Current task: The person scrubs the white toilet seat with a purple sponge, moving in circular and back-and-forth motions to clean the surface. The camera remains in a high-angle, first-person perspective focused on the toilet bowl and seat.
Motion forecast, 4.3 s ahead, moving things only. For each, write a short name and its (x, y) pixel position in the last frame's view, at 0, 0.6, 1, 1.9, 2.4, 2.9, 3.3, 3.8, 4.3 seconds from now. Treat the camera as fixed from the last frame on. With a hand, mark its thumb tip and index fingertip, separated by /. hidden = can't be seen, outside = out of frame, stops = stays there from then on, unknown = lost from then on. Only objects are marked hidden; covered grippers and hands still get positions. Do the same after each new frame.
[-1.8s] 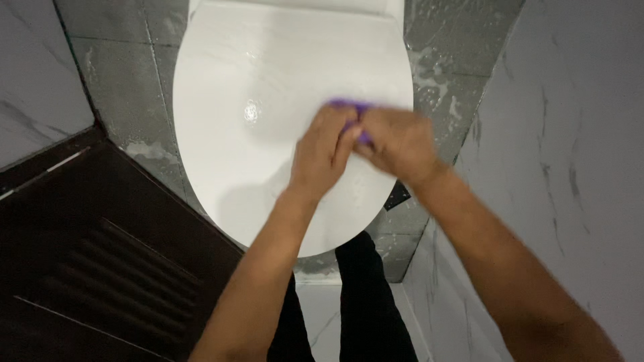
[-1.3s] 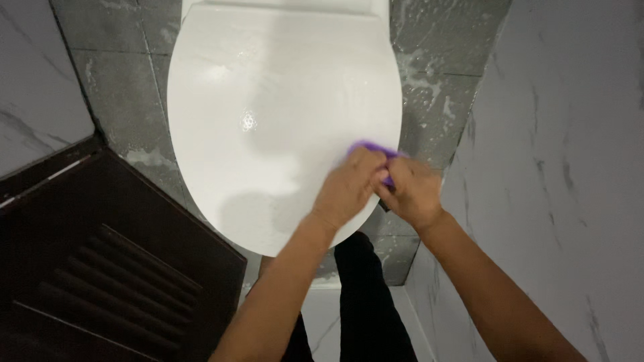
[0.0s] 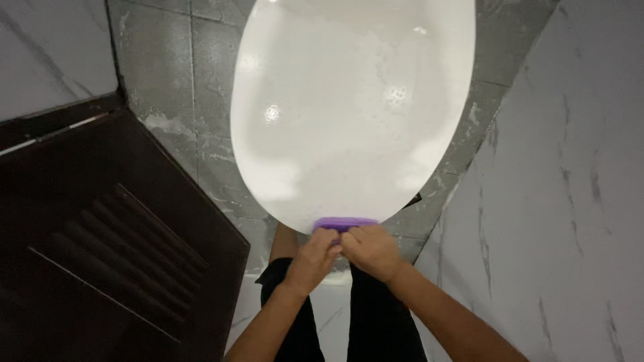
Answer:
purple scrub brush: (344, 228) (312, 198) (311, 136) (392, 50) outside (312, 113) (303, 41) (278, 105) (302, 210)
left hand: (341, 246)/(339, 233) (309, 212)/(306, 201) (313, 152)/(309, 136) (391, 52)/(393, 44) outside (310, 124)/(306, 115) (302, 47)/(300, 35) (272, 121)/(273, 109) (296, 226)/(295, 217)
right hand: (338, 238)/(348, 241) (306, 208)/(322, 212) (306, 157)/(321, 152) (378, 71)/(398, 62) (365, 23)/(396, 11) (302, 131)/(323, 126) (299, 72)/(315, 57) (274, 133)/(292, 123) (291, 221)/(306, 223)

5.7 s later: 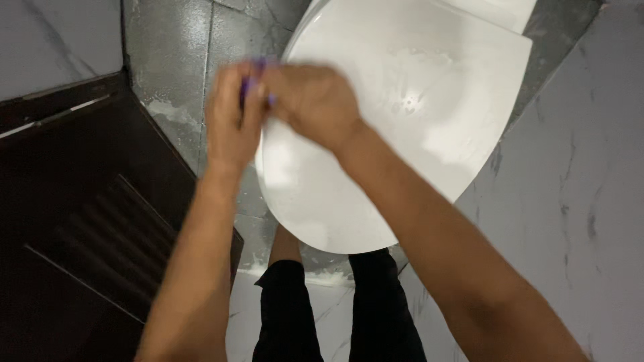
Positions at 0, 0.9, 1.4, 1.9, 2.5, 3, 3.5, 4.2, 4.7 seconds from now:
purple scrub brush: (264, 80) (351, 41) (367, 13) (411, 159) (455, 164) (488, 140) (410, 231) (369, 232) (347, 240)
left hand: (257, 85)/(261, 81) (347, 49)/(350, 38) (371, 21)/(369, 11) (413, 170)/(410, 157) (462, 171)/(458, 157) (502, 144)/(496, 131) (411, 250)/(407, 239) (368, 254)/(364, 238) (347, 261)/(342, 244)
right hand: (268, 100)/(274, 91) (340, 57)/(359, 47) (355, 41)/(377, 30) (397, 171)/(416, 175) (435, 176)/(453, 176) (463, 143)/(480, 145) (399, 244)/(409, 251) (362, 246)/(374, 249) (340, 251)/(354, 258)

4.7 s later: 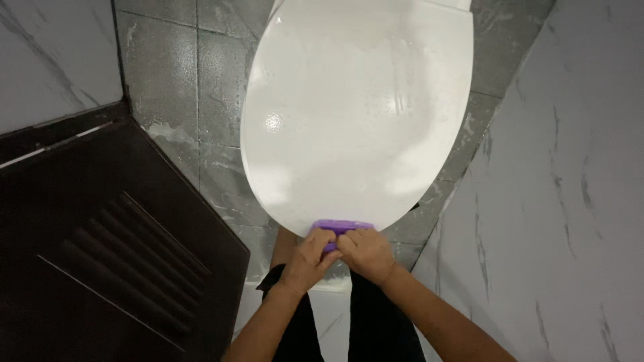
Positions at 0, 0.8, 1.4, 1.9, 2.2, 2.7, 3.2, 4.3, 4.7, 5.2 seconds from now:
purple scrub brush: (340, 230) (379, 158) (384, 111) (380, 38) (334, 166) (314, 145) (285, 208) (265, 142) (285, 18) outside
left hand: (342, 250)/(336, 234) (387, 179)/(378, 161) (390, 128)/(381, 110) (392, 57)/(380, 39) (342, 183)/(332, 169) (322, 164)/(310, 149) (290, 223)/(280, 213) (272, 159)/(262, 144) (292, 48)/(281, 26) (325, 25)/(313, 8)
right hand: (334, 240)/(348, 246) (374, 173)/(390, 175) (380, 123)/(393, 127) (371, 55)/(388, 59) (329, 182)/(344, 179) (311, 165)/(327, 162) (278, 219)/(294, 217) (258, 157)/(282, 158) (286, 54)/(294, 26) (318, 24)/(330, 17)

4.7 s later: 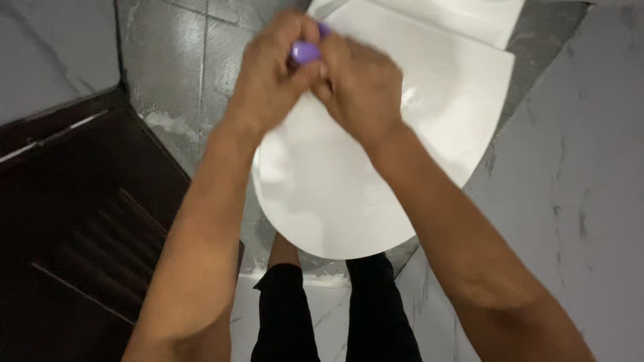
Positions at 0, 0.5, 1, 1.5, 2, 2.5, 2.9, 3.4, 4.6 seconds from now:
purple scrub brush: (316, 43) (352, 28) (329, 133) (319, 170) (327, 243) (356, 243) (402, 183) (409, 161) (429, 211)
left hand: (321, 76)/(313, 55) (361, 58)/(351, 41) (334, 152)/(324, 134) (321, 189)/(312, 176) (328, 261)/(321, 250) (360, 260)/(353, 246) (406, 208)/(398, 193) (412, 178)/(405, 160) (435, 231)/(432, 213)
right hand: (311, 76)/(324, 51) (351, 51)/(365, 47) (329, 144)/(346, 153) (316, 180)/(330, 190) (321, 253)/(335, 260) (345, 257)/(362, 259) (394, 199)/(408, 205) (408, 170)/(424, 178) (420, 221)/(431, 226)

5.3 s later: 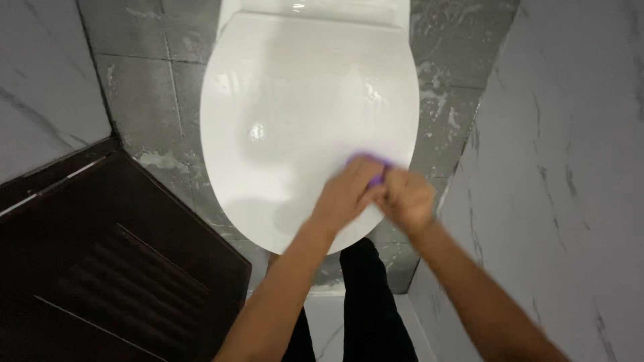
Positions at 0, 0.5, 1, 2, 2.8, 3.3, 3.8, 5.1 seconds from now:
purple scrub brush: (381, 171) (339, 173) (322, 215) (279, 125) (228, 52) (247, 172) (248, 184) (342, 217)
left hand: (386, 190)/(385, 169) (346, 196)/(338, 175) (326, 233)/(318, 219) (294, 145)/(278, 128) (239, 68)/(225, 60) (255, 184)/(243, 175) (255, 197)/(244, 189) (349, 236)/(342, 219)
right hand: (374, 184)/(390, 186) (337, 188)/(357, 188) (316, 224)/(334, 230) (279, 141)/(301, 140) (233, 73)/(242, 58) (244, 183)/(262, 181) (242, 199)/(262, 192) (336, 230)/(356, 234)

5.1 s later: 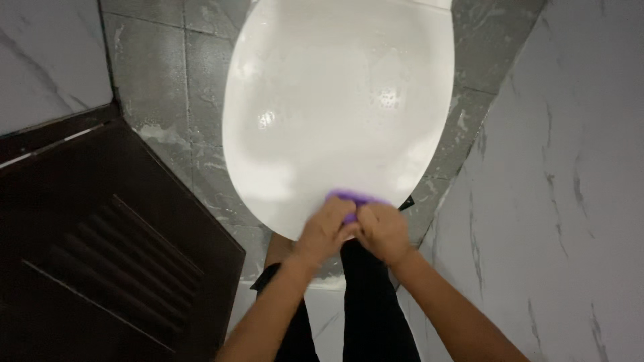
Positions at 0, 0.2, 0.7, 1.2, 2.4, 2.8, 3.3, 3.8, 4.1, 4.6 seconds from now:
purple scrub brush: (356, 205) (385, 207) (415, 141) (422, 104) (424, 64) (394, 124) (388, 176) (341, 236) (301, 184) (330, 197)
left hand: (362, 225)/(357, 207) (390, 224)/(388, 207) (424, 159)/(418, 138) (428, 123)/(426, 99) (433, 78)/(424, 58) (402, 145)/(392, 126) (396, 198)/(392, 178) (342, 255)/(337, 242) (305, 202)/(295, 186) (333, 218)/(322, 198)
right hand: (349, 218)/(368, 224) (378, 219)/(396, 221) (409, 149)/(423, 155) (410, 122)/(426, 121) (399, 85)/(429, 77) (388, 138)/(404, 144) (385, 187)/(398, 193) (334, 247)/(347, 250) (295, 195)/(313, 195) (325, 205)/(342, 210)

